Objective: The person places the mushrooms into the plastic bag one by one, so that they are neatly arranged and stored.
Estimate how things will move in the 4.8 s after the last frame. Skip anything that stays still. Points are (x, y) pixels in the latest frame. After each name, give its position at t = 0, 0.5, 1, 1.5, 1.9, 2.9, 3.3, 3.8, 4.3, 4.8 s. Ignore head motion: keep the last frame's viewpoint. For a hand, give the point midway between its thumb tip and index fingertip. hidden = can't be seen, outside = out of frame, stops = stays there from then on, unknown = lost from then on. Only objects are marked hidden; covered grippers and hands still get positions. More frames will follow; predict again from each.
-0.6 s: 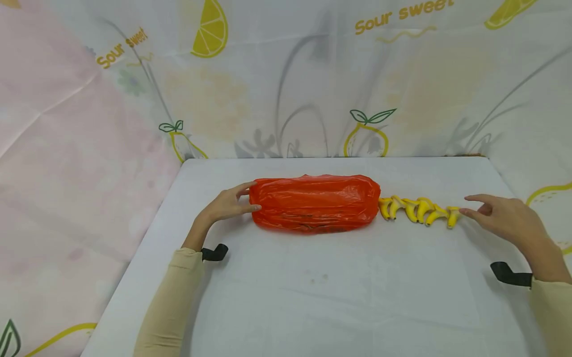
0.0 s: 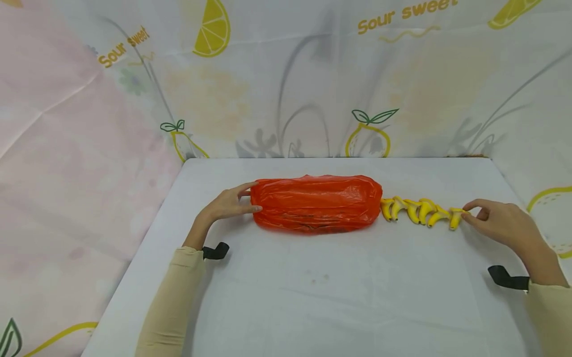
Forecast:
small yellow mushroom: (456, 218) (462, 214) (457, 201) (430, 192) (407, 189) (362, 186) (348, 189) (327, 189) (309, 191) (288, 195)
right hand: (461, 215) (467, 212) (464, 200) (438, 192) (413, 188) (367, 183) (351, 187) (330, 187) (311, 190) (289, 193)

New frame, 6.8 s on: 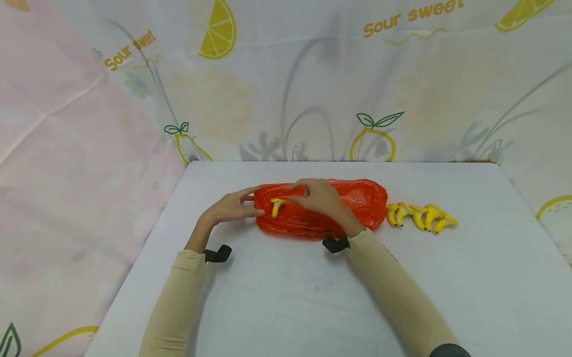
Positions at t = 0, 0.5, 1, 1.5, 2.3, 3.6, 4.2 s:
right hand: (285, 196) (310, 191) (332, 188) (362, 185) (407, 189) (443, 214) (449, 223)

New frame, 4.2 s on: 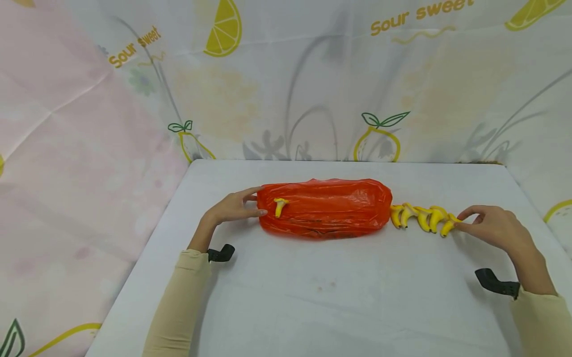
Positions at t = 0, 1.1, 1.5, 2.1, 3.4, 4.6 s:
small yellow mushroom: (449, 224) (452, 215) (444, 211) (422, 200) (365, 193) (319, 194)
right hand: (455, 224) (457, 214) (446, 208) (426, 200) (368, 191) (318, 190)

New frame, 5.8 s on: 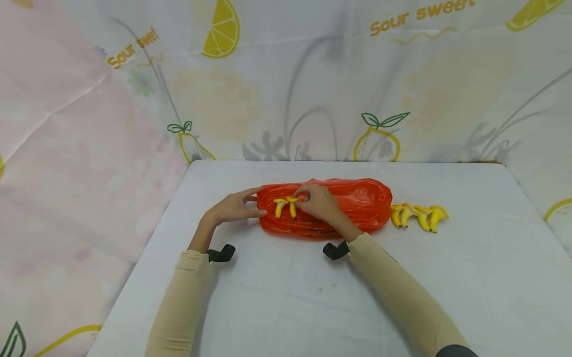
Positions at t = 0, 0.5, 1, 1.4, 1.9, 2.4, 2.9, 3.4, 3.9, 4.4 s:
right hand: (288, 201) (291, 199) (317, 196) (334, 195) (363, 190) (393, 194) (417, 200) (431, 209) (439, 212) (443, 214)

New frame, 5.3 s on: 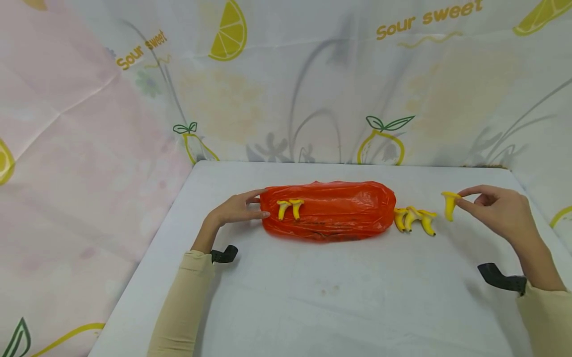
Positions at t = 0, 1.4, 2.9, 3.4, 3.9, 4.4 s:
small yellow mushroom: (450, 204) (391, 182) (325, 195) (312, 203) (307, 206) (306, 206)
right hand: (457, 200) (395, 177) (325, 190) (312, 198) (307, 200) (306, 199)

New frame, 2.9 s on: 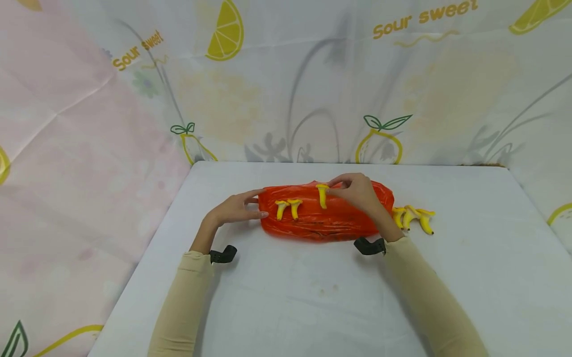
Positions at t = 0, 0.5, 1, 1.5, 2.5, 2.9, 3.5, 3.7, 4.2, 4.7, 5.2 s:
small yellow mushroom: (323, 194) (310, 202) (305, 206) stops
right hand: (323, 189) (310, 197) (305, 200) (305, 199) (342, 193) (361, 192) (385, 193) (393, 194) (410, 202) (420, 212) (424, 217)

